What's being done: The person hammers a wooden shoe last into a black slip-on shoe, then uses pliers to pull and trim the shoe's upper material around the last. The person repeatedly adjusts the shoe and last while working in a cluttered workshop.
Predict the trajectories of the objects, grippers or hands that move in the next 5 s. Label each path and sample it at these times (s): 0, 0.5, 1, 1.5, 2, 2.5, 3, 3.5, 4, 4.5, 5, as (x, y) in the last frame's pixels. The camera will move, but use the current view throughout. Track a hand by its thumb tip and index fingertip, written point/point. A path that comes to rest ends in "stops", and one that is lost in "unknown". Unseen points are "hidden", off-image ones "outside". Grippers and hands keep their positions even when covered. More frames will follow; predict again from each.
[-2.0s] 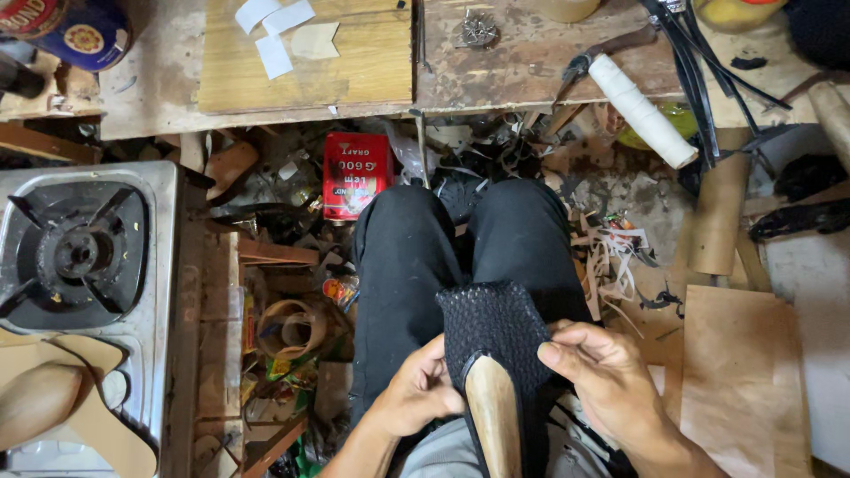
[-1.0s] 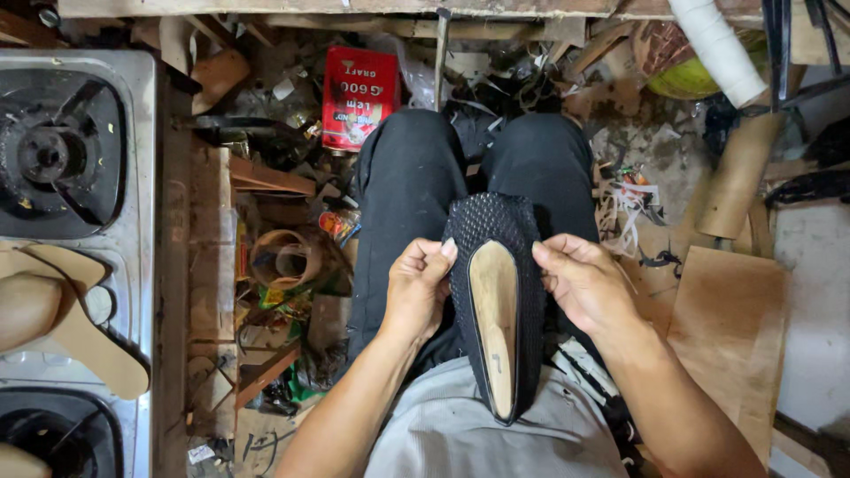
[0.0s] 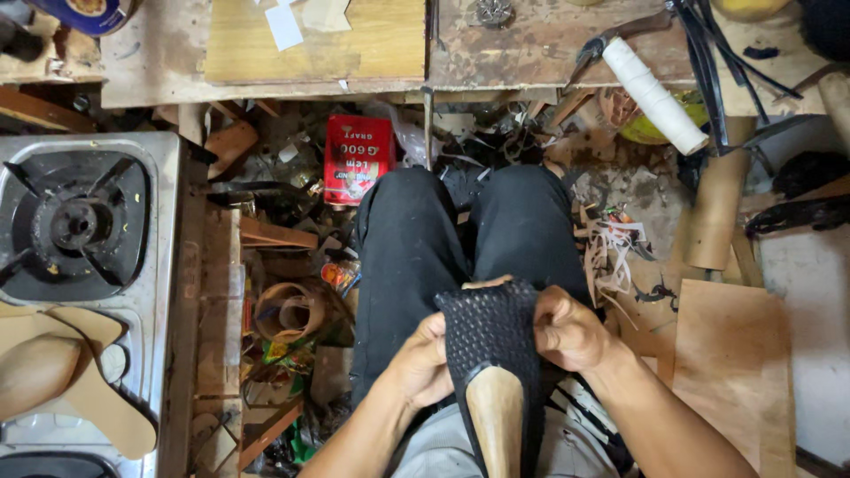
black knit shoe on wooden last: (494, 378) (487, 351) (489, 218) (487, 244) (459, 250) (465, 247) (476, 246) (470, 244) (443, 273) (471, 213) (470, 223)
pliers with white-wrapped handles: hidden hidden (546, 363) (576, 291) (554, 239) (549, 250) (567, 252) (538, 254) (579, 285) (494, 305) (476, 295)
left hand: (451, 339)/(484, 320) (432, 312)/(516, 303) (518, 254)/(498, 205) (523, 270)/(512, 230) (517, 269)/(507, 229) (521, 269)/(515, 234) (516, 269)/(504, 232) (520, 269)/(506, 234) (556, 259)/(537, 229) (428, 251)/(414, 212) (433, 274)/(424, 256)
right hand: (537, 338)/(520, 331) (534, 318)/(517, 310) (558, 390)/(558, 356) (565, 302)/(551, 297) (544, 251)/(550, 261) (554, 266)/(561, 267) (552, 251)/(542, 259) (539, 260)/(535, 275) (570, 285)/(555, 293) (490, 308)/(478, 307) (477, 305)/(467, 291)

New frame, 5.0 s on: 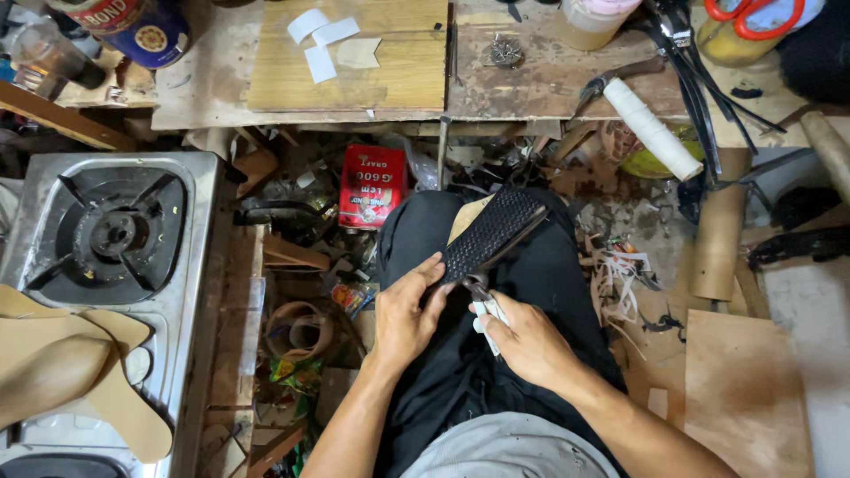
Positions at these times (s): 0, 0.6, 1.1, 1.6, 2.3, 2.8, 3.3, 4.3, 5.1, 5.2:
black knit shoe on wooden last: (483, 239) (490, 242) (482, 233) (488, 233) (481, 233) (458, 321) (516, 304) stops
pliers with white-wrapped handles: (487, 309) (494, 312) (478, 291) (486, 289) (478, 295) (581, 299) (572, 278) (574, 278) (572, 276) (565, 276)
left hand: (447, 287)/(439, 269) (448, 295)/(442, 278) (433, 272)/(432, 249) (444, 260)/(441, 244) (438, 276)/(440, 237) (444, 284)/(429, 236) (533, 274)/(520, 225) (539, 271)/(526, 225) (541, 266)/(527, 222) (539, 262)/(529, 220)
right hand: (489, 318)/(478, 306) (486, 316)/(486, 294) (475, 295)/(481, 292) (486, 302)/(491, 298) (475, 296)/(485, 302) (569, 307)/(554, 302) (571, 296)/(564, 280) (588, 297)/(572, 259) (582, 296)/(571, 252) (578, 298)/(571, 251)

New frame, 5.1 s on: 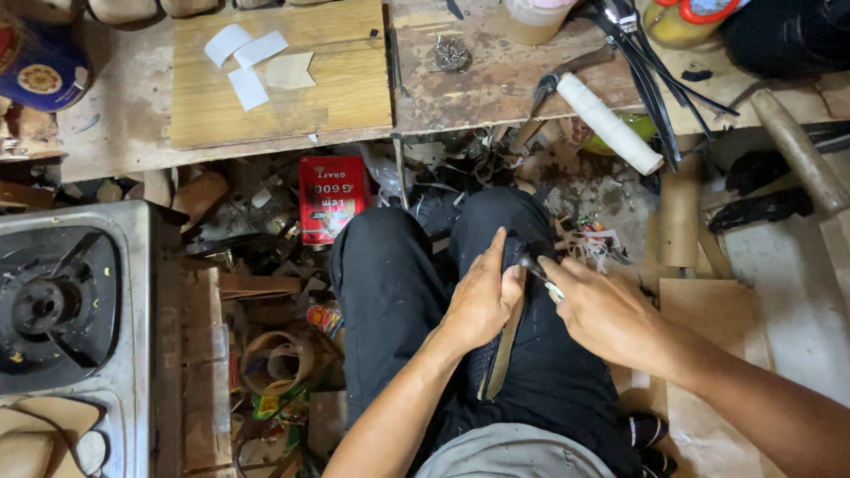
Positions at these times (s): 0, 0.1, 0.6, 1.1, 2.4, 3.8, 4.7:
black knit shoe on wooden last: (502, 324) (499, 324) (498, 328) (494, 331) (503, 334) (492, 340) (486, 339)
pliers with white-wrapped handles: (547, 283) (540, 283) (546, 287) (527, 290) (548, 299) (532, 306) (535, 328)
left hand: (516, 276)/(496, 230) (513, 273)/(497, 228) (510, 265)/(501, 229) (503, 258)/(504, 233) (515, 279)/(514, 240) (483, 302)/(492, 252) (463, 270)/(495, 258)
right hand: (560, 303)/(544, 258) (556, 304)/(543, 257) (549, 303)/(539, 266) (534, 314)/(536, 267) (553, 323)/(549, 280) (535, 322)/(540, 317) (534, 342)/(541, 340)

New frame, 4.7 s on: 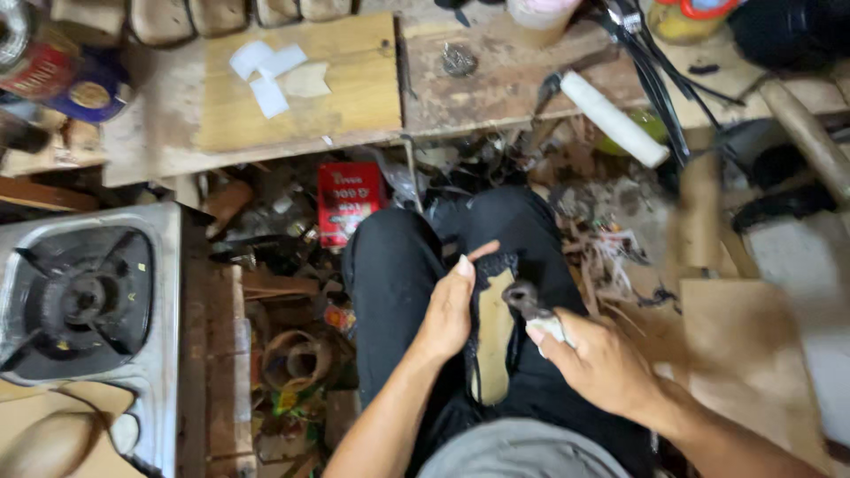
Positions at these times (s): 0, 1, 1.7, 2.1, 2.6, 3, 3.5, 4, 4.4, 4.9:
black knit shoe on wooden last: (493, 332) (522, 341) (479, 283) (434, 280) (466, 295) (472, 297) (475, 308) (476, 312) (467, 309) (462, 316)
pliers with white-wrapped handles: (542, 321) (591, 304) (538, 284) (478, 283) (518, 317) (508, 302) (508, 322) (508, 335) (500, 352) (491, 368)
left hand: (470, 264)/(502, 253) (511, 297)/(530, 277) (452, 283)/(469, 225) (419, 267)/(425, 234) (465, 293)/(454, 249) (464, 303)/(465, 254) (458, 300)/(457, 259) (457, 317)/(455, 272) (455, 324)/(451, 281) (441, 335)/(439, 292)
right hand: (540, 334)/(549, 334) (614, 328)/(580, 306) (548, 302)/(525, 249) (496, 296)/(468, 247) (520, 339)/(507, 324) (524, 324)/(503, 270) (525, 345)/(498, 285) (513, 358)/(496, 307) (499, 365)/(486, 319) (490, 385)/(476, 359)

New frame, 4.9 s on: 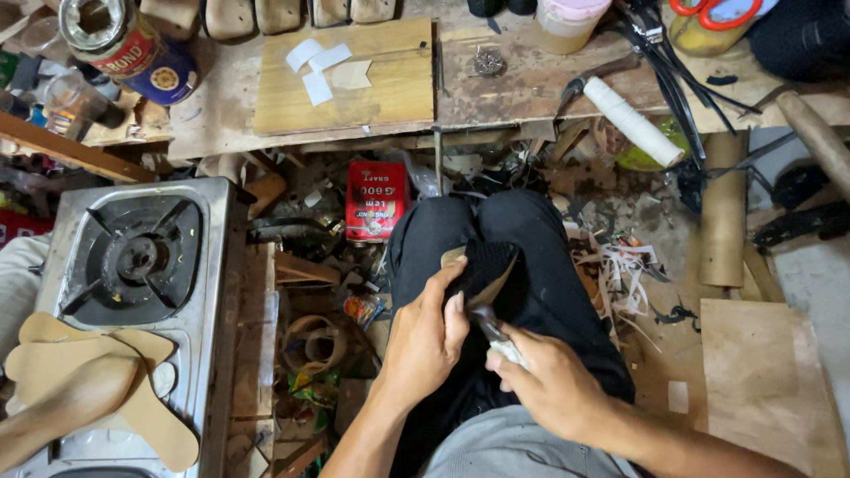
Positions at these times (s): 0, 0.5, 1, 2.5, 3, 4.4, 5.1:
black knit shoe on wooden last: (478, 285) (477, 283) (476, 277) (460, 270) (472, 278) (495, 288) (495, 291)
pliers with white-wrapped handles: (502, 345) (507, 338) (496, 339) (476, 321) (509, 341) (516, 81) (516, 81)
hammer with white-wrapped handle: (622, 112) (622, 112) (622, 112) (622, 112) (622, 112) (591, 89) (550, 244)
left hand: (458, 301)/(459, 262) (458, 310)/(458, 267) (453, 307)/(455, 270) (418, 286)/(423, 261) (451, 307)/(447, 272) (506, 213)/(509, 212) (486, 192)/(517, 218)
right hand: (499, 360)/(488, 337) (504, 348)/(504, 360) (492, 352)/(497, 360) (474, 332)/(483, 336) (507, 352)/(493, 343) (569, 84)/(580, 62) (553, 262)/(566, 251)

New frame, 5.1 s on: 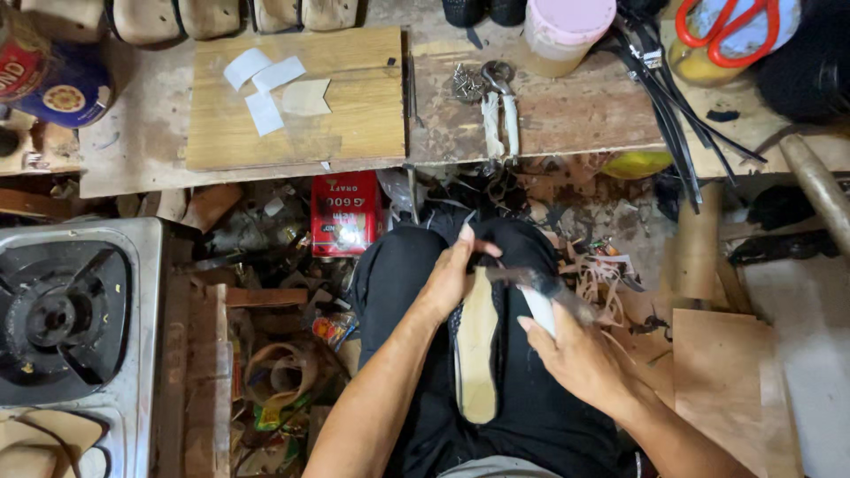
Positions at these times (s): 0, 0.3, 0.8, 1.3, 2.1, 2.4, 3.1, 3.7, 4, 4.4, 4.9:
black knit shoe on wooden last: (477, 339) (478, 337) (477, 342) (478, 341) (475, 343) (483, 350) (482, 353) (479, 386) (522, 391) (507, 396) (514, 389)
hammer with white-wrapped handle: (539, 305) (652, 350) (529, 293) (530, 279) (531, 288) (612, 151) (625, 160) stops
left hand: (465, 229)/(499, 254) (461, 229)/(501, 254) (450, 226)/(501, 253) (439, 227)/(493, 229) (431, 227)/(483, 226) (459, 253)/(500, 261) (366, 263)/(425, 226) (427, 293)/(471, 287) (488, 460)/(473, 330) (509, 454)/(502, 334) (516, 421)/(522, 341)
right hand: (541, 321)/(555, 306) (594, 338)/(595, 295) (540, 307)/(553, 283) (538, 312)/(538, 276) (529, 303)/(541, 267) (598, 180)/(617, 131) (505, 425)/(488, 353) (501, 460)/(514, 435) (517, 462)/(518, 367) (516, 445)/(514, 352) (524, 406)/(529, 353)

